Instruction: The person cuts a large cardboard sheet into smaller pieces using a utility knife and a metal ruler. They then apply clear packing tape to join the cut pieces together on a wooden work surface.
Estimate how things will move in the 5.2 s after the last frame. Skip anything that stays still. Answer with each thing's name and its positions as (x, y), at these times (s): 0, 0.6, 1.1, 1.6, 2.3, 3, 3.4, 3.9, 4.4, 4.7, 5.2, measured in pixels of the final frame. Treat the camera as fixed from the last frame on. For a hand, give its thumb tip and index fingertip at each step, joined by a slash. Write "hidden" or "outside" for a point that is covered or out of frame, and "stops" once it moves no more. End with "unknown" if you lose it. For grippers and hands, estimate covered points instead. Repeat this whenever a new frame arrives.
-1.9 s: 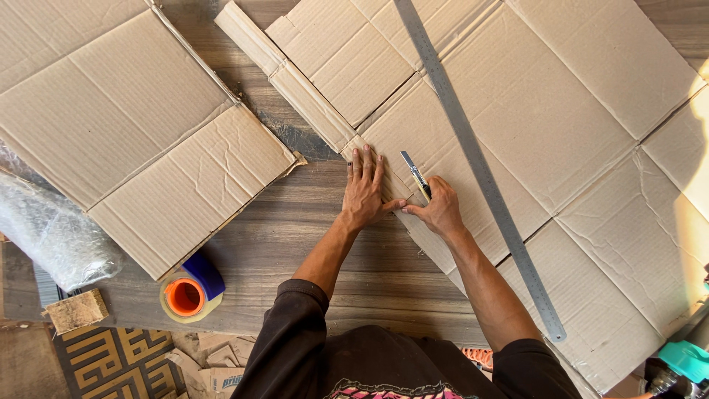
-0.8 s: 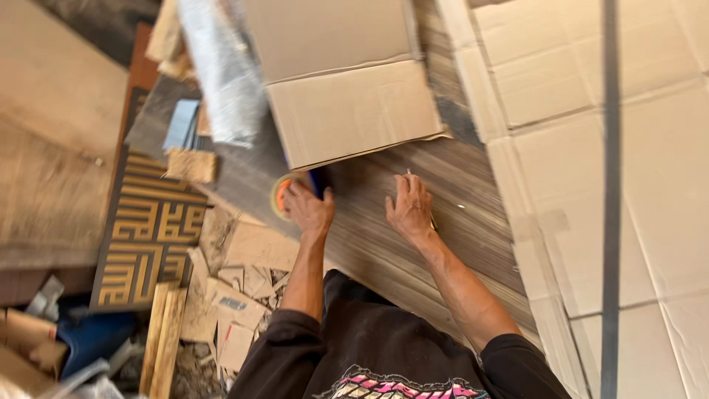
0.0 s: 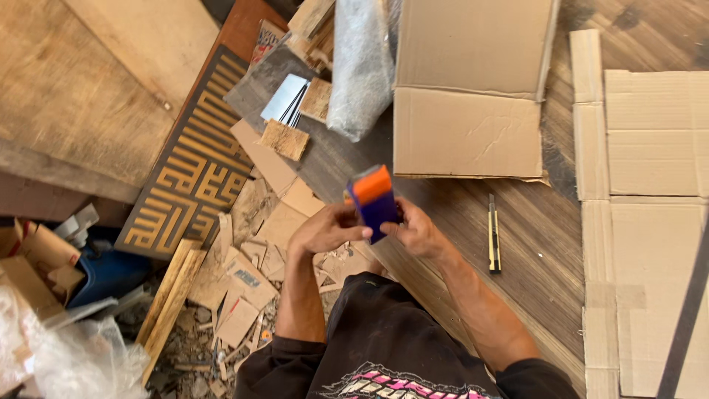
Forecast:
orange and blue tape dispenser: (374, 203) (462, 208) (527, 258) (594, 336) (612, 364) (610, 368) (576, 328) (554, 328) (546, 327) stops
piece of clear packing tape: hidden hidden hidden hidden hidden (618, 317) (633, 318) (654, 320) (649, 302) (638, 282) (667, 299)
left hand: (374, 236)/(364, 229) (428, 248)/(444, 207) (518, 234)/(520, 245) (607, 307)/(595, 315) (623, 327)/(615, 336) (656, 312)/(648, 313) outside (675, 323)/(663, 328) (700, 290)/(685, 293) (647, 253)/(652, 251) (706, 307)/outside
right hand: (379, 227)/(379, 209) (454, 235)/(473, 217) (514, 287)/(538, 267) (588, 360)/(614, 343) (624, 387)/(648, 372) (639, 385)/(646, 393) (609, 338)/(614, 356) (566, 342)/(600, 331) (646, 336)/(656, 347) (647, 315)/(653, 326) (654, 306)/(673, 292)

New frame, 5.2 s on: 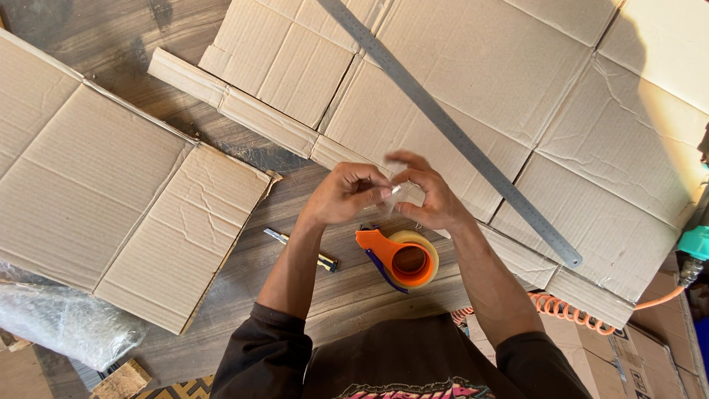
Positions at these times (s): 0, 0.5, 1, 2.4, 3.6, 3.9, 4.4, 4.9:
orange and blue tape dispenser: (399, 258) (399, 258) (399, 258) (399, 258) (399, 258) (399, 258) (399, 258) (383, 254)
piece of clear packing tape: (392, 193) (396, 176) (388, 168) (379, 167) (396, 174) stops
left hand: (392, 197)/(395, 194) (375, 163)/(372, 158) (368, 153)/(364, 151) (349, 142)/(334, 124) (392, 166)/(380, 137) (389, 163)/(377, 137) (366, 189)/(347, 169) (354, 241)/(369, 223)
right hand: (392, 208)/(387, 187) (415, 185)/(416, 180) (408, 177)/(413, 172) (410, 188)/(407, 174) (410, 182)/(412, 175) (416, 183)/(415, 178) (417, 189)/(416, 179) (384, 285)/(395, 251)

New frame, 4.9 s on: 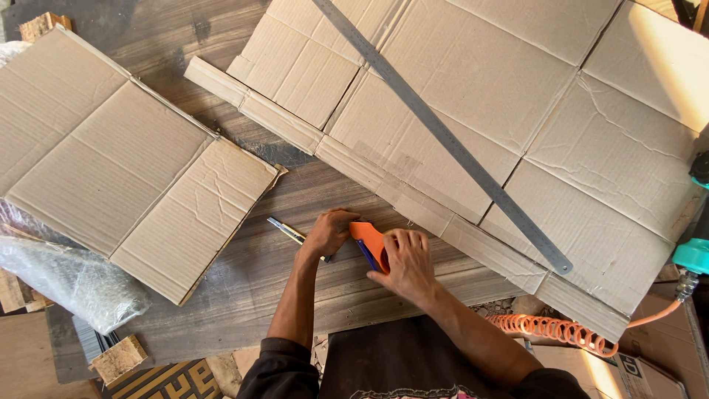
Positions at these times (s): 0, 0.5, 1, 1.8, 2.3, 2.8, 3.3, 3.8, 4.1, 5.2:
orange and blue tape dispenser: (374, 246) (389, 243) (439, 209) (442, 221) (436, 221) (436, 221) (379, 249) (380, 213) (366, 187) (340, 200)
large cardboard sheet: (476, 127) (476, 127) (476, 127) (476, 127) (455, 111) (414, 124) (432, 150) (431, 165) (431, 155) (428, 146)
long metal ruler: (429, 121) (429, 121) (429, 121) (429, 121) (399, 88) (377, 142) stops
narrow folded cardboard strip: (280, 122) (280, 122) (278, 121) (280, 115) (275, 115) (239, 118) (239, 121) (230, 102) stops
left hand: (348, 233)/(363, 216) (349, 224)/(357, 219) (330, 151)/(312, 159) (357, 144)/(343, 155) (353, 138)/(337, 152) (316, 148)/(302, 153) (317, 165)/(310, 167) (298, 158)/(293, 161) (303, 157)/(294, 165) (318, 192)/(306, 178)
right hand: (371, 271)/(384, 240) (385, 275)/(392, 242) (437, 236)/(448, 210) (425, 240)/(464, 216) (465, 254)/(505, 238) (398, 265)/(431, 240) (362, 274)/(373, 230) (370, 238)/(381, 204) (351, 210)/(358, 178) (304, 252)/(300, 212)

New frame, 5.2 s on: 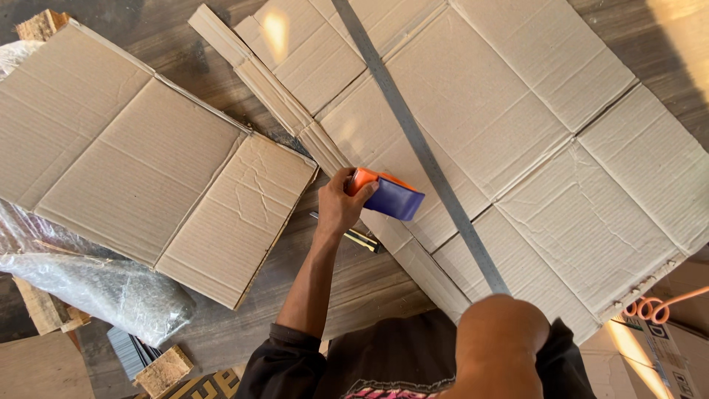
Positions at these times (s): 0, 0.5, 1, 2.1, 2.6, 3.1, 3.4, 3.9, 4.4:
orange and blue tape dispenser: (388, 194) (391, 199) (383, 197) (369, 219) (369, 217) (376, 191) (359, 188) (350, 191) (355, 213)
large cardboard sheet: (471, 139) (471, 139) (471, 139) (471, 139) (471, 139) (482, 139) (464, 138) (460, 159) (466, 182)
long metal ruler: (418, 142) (418, 142) (418, 142) (418, 142) (418, 142) (411, 121) (393, 118) (398, 135) (400, 158)
narrow folded cardboard strip: (275, 98) (275, 98) (275, 98) (275, 98) (275, 98) (282, 96) (275, 103) (287, 92) (287, 112)
left hand: (378, 187)/(360, 173) (383, 190)/(366, 173) (370, 188)/(355, 170) (343, 209)/(334, 186) (344, 206)/(339, 187) (362, 160)/(358, 148) (342, 155)/(339, 150) (343, 156)/(340, 153) (350, 178)/(344, 171)
right hand: (408, 249)/(397, 208) (400, 223)/(399, 188) (375, 187)/(382, 159) (320, 167)/(315, 141) (363, 147)/(368, 121) (435, 168)/(472, 133) (420, 169)/(455, 137) (415, 186)/(455, 159) (414, 210)/(459, 185)

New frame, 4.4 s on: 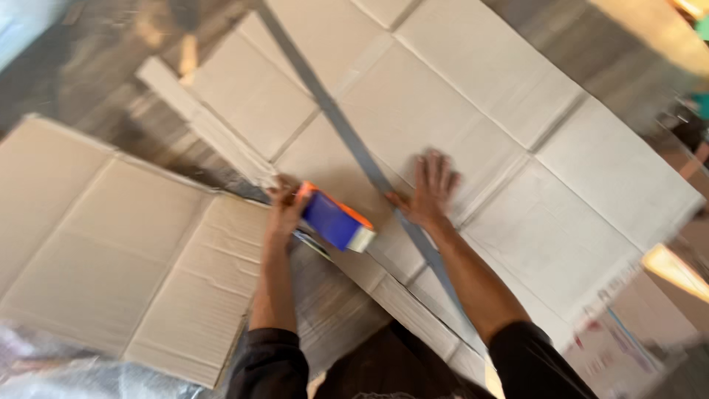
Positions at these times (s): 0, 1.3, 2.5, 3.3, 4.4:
orange and blue tape dispenser: (335, 218) (392, 220) (410, 218) (404, 218) (354, 183)
large cardboard sheet: (427, 150) (452, 141) (472, 123) stops
long metal ruler: (357, 150) (389, 126) (408, 127) stops
narrow folded cardboard strip: (229, 144) (272, 148) (281, 142) (281, 142) (258, 118)
left hand: (313, 186)/(307, 181) (368, 196)/(361, 193) (282, 147)/(286, 143) (265, 105)/(264, 103) (233, 96)/(192, 72)
right hand: (388, 194)/(421, 155) (440, 182)/(477, 141) (410, 232)/(401, 201) (397, 221)/(404, 202) (349, 179)/(357, 167)

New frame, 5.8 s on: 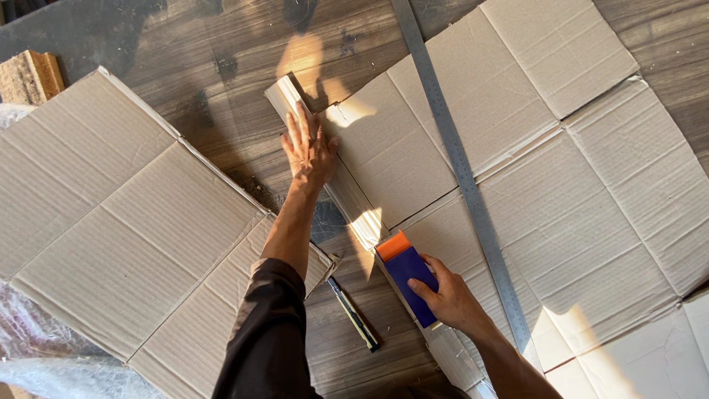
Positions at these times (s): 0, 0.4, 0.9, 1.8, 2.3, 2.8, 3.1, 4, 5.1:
orange and blue tape dispenser: (410, 278) (412, 279) (407, 269) (405, 274) (428, 304) (447, 329) (444, 328) (447, 331) (451, 324)
left hand: (336, 137)/(316, 112) (367, 167)/(348, 133) (373, 177)/(353, 135) (387, 212)/(366, 181) (385, 214)/(371, 191) (406, 251)/(372, 199) (405, 251)/(372, 201) (425, 277)/(398, 226) (421, 281)/(394, 225)
right hand: (409, 280)/(417, 256) (409, 281)/(418, 256) (404, 265)/(414, 249) (399, 315)/(406, 269) (427, 344)/(429, 299) (460, 380)/(448, 326) (454, 377)/(443, 324) (450, 326)/(434, 318) (440, 313)/(447, 316)

